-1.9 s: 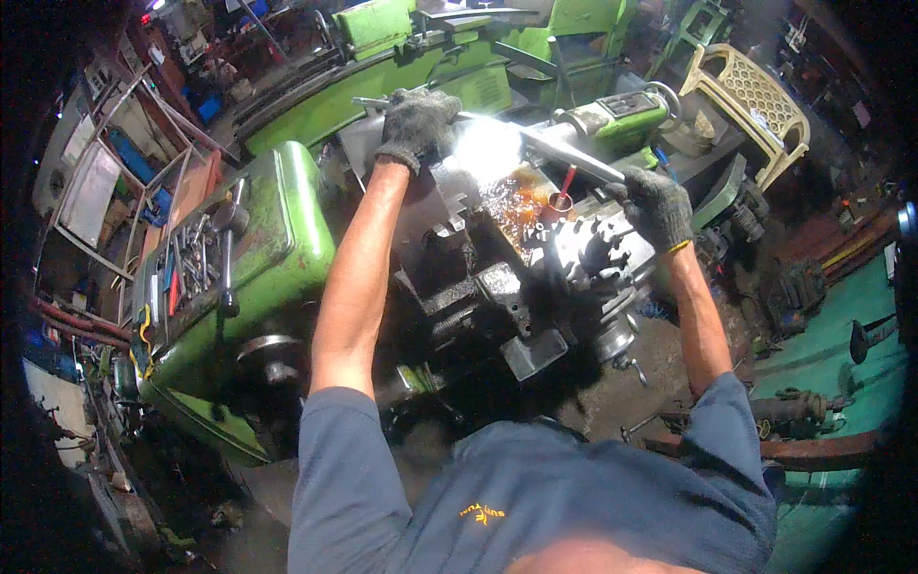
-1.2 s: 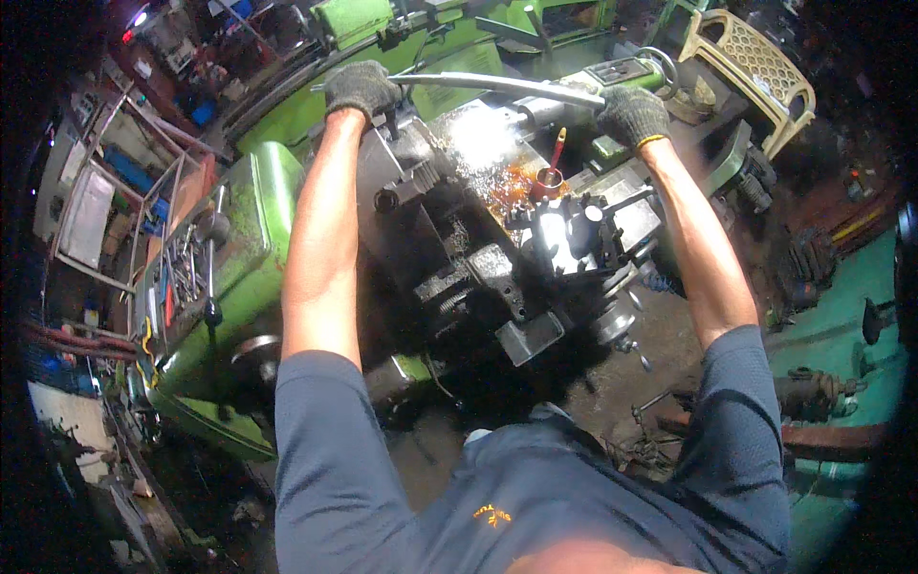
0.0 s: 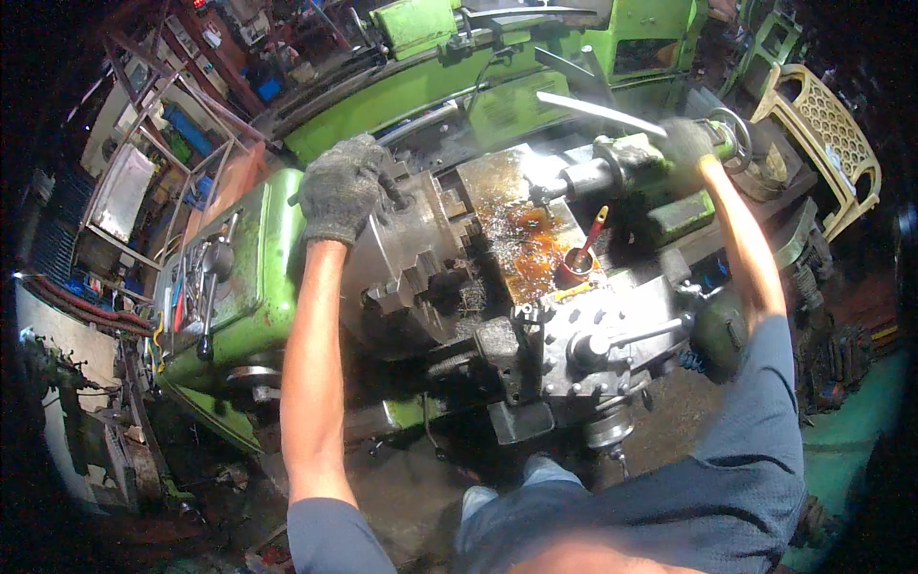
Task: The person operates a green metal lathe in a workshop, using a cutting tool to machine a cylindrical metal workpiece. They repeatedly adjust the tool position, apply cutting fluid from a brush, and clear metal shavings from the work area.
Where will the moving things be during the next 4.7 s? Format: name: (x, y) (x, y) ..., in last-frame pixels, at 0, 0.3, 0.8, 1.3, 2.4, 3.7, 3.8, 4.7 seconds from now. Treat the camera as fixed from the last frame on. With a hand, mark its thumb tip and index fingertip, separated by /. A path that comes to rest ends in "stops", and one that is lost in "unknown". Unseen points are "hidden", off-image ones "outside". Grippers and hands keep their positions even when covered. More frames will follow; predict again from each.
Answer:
T-handle chuck key: (349, 175) (356, 176) (371, 120) (372, 152) (381, 153) (343, 146) (339, 147) (340, 156)
steel extension pipe: (610, 115) (674, 279) (659, 364) (649, 353) stops
small cylindrical metal workpiece: hidden hidden hidden hidden (501, 203) (777, 284) (798, 233) hidden
left hand: (377, 149)/(378, 144) (355, 196)/(346, 177) (397, 94)/(389, 98) (396, 141)/(400, 114) (401, 138)/(402, 122) (364, 129)/(359, 109) (360, 129)/(357, 111) (361, 139)/(353, 124)
right hand: (662, 139)/(667, 134) (695, 323)/(707, 322) (657, 385)/(668, 386) (689, 346)/(690, 343) (518, 200)/(512, 197) (780, 284)/(771, 291) (805, 230)/(793, 239) (692, 134)/(691, 132)

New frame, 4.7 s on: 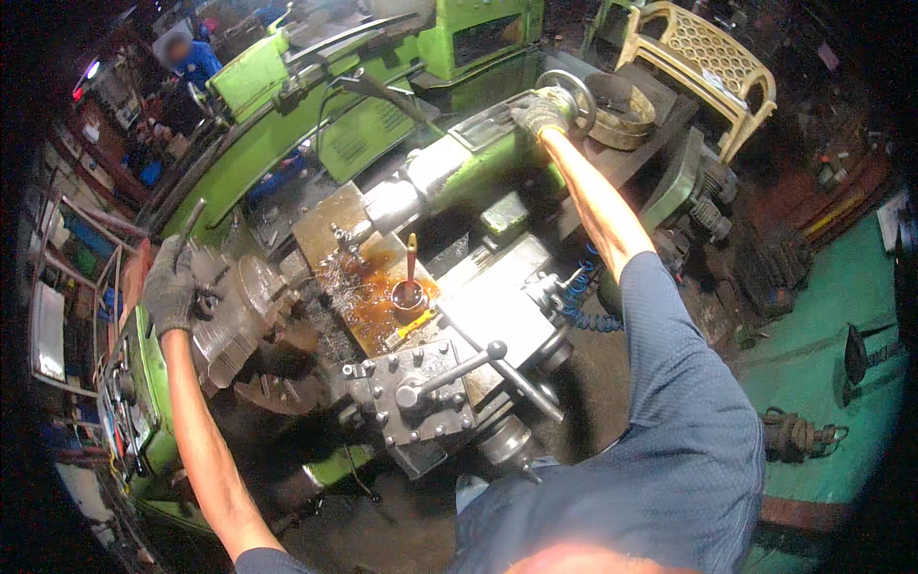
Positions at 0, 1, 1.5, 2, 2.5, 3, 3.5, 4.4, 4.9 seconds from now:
small cylindrical metal workpiece: (519, 109) (498, 178) (531, 234) (543, 262) (554, 318) (552, 318) (490, 247) hidden hidden
left hand: (182, 255)/(174, 241) (184, 248)/(176, 234) (187, 246)/(182, 229) (187, 246)/(183, 230) (178, 253)/(175, 235) (177, 253)/(172, 232) (193, 247)/(184, 224) (198, 253)/(194, 237) (196, 261)/(190, 242)
right hand: (511, 111)/(513, 109) (513, 165)/(521, 159) (549, 223)/(529, 227) (556, 264)/(552, 256) (536, 326)/(556, 306) (542, 326)/(553, 306) (494, 261)/(485, 242) (320, 278)/(319, 271) (323, 281)/(319, 271)

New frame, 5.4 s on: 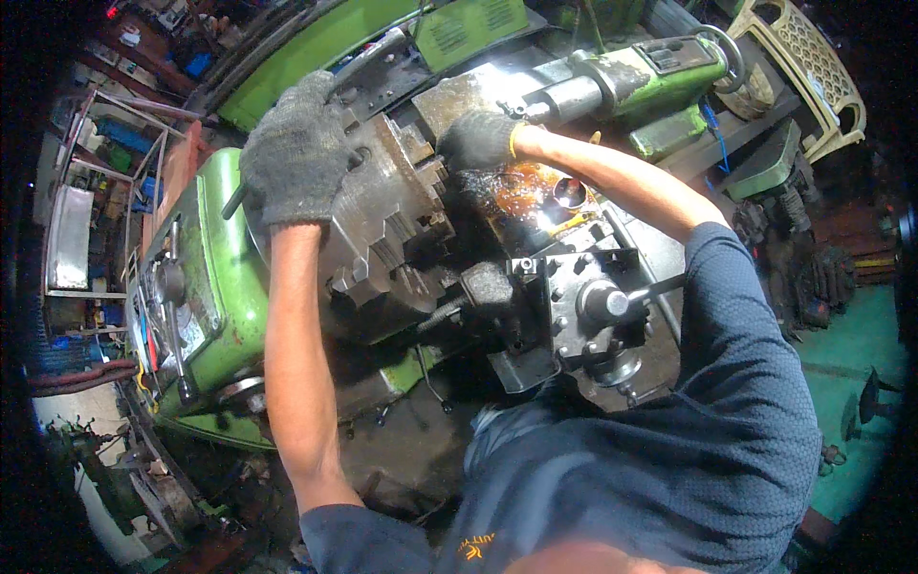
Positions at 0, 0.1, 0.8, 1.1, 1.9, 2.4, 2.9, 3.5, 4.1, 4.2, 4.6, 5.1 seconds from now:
T-handle chuck key: (301, 122) (303, 119) (313, 106) (312, 97) (307, 140) (322, 143) (321, 132) (304, 137) (339, 101) (410, 56) (369, 70) (395, 101)
steel extension pipe: (648, 276) (648, 276) (648, 276) (648, 276) (653, 259) (639, 181) (565, 144) (539, 143) (579, 153) (591, 158) (524, 142) (493, 243)
round lathe chuck: (366, 227) (366, 227) (366, 227) (366, 227) (366, 227) (366, 227) (366, 227) (366, 227) (353, 192) (361, 224) stops
left hand: (330, 106)/(323, 79) (332, 108)/(326, 79) (284, 119)/(275, 103) (390, 41)/(384, 35) (364, 120)/(345, 113) (357, 142)/(348, 131) (358, 136)/(348, 125) (355, 135)/(351, 117) (414, 125)/(414, 110) (461, 203)/(454, 189) (650, 203)/(657, 206) (603, 328)/(599, 336)
right hand: (456, 164)/(451, 154) (457, 163)/(452, 153) (458, 163)/(449, 154) (491, 145)/(467, 124) (671, 290)/(673, 303) (695, 216)/(698, 215) (646, 183)/(651, 176) (644, 182)/(656, 180) (683, 232)/(700, 248) (676, 231)/(693, 249) (663, 225)/(671, 218) (594, 347)/(618, 333)

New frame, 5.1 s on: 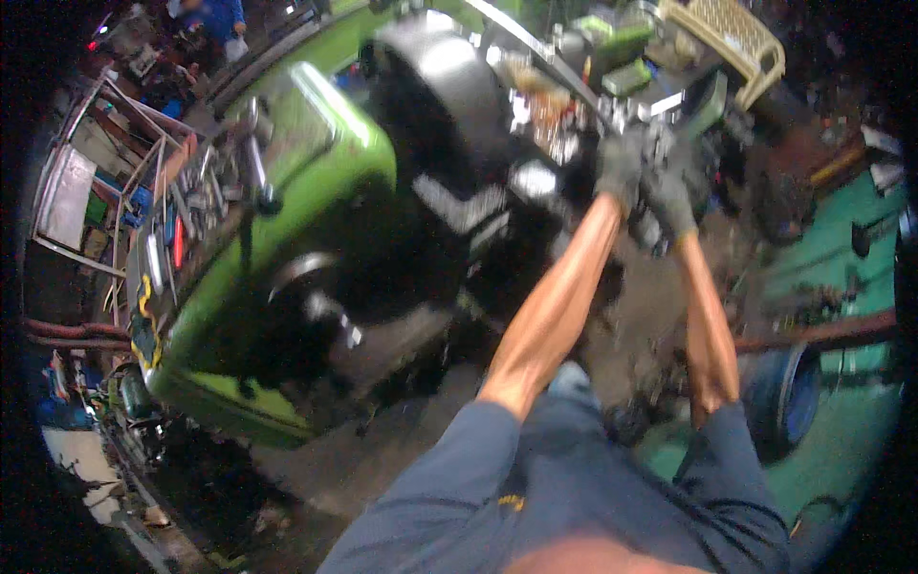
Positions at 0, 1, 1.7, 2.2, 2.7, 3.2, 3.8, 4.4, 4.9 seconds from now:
T-handle chuck key: (495, 14) (473, 29) (518, 79) (448, 334) (364, 355) (377, 329) stops
steel extension pipe: (577, 83) (683, 215) (735, 222) (684, 176) (677, 177) (661, 156) (662, 158) (661, 166) (661, 166)
thin spindle control lever: (492, 318) (492, 318) (492, 318) (492, 318) (492, 318) (492, 318) (484, 310) (476, 302) (495, 299)
left hand: (658, 129)/(657, 141) (477, 37)/(475, 34) (521, 85)/(517, 77) (471, 321)/(455, 325) (379, 324)/(357, 318) (267, 245)/(259, 233) (496, 238)/(488, 223) (500, 321)/(489, 324) (510, 312)/(500, 317)
right hand: (652, 175)/(661, 177) (697, 261)/(697, 267) (718, 265)/(717, 283) (691, 212)/(694, 227) (674, 192)/(685, 208) (672, 187)/(673, 196) (677, 195)/(668, 191) (709, 226)/(700, 228) (723, 260)/(717, 264)

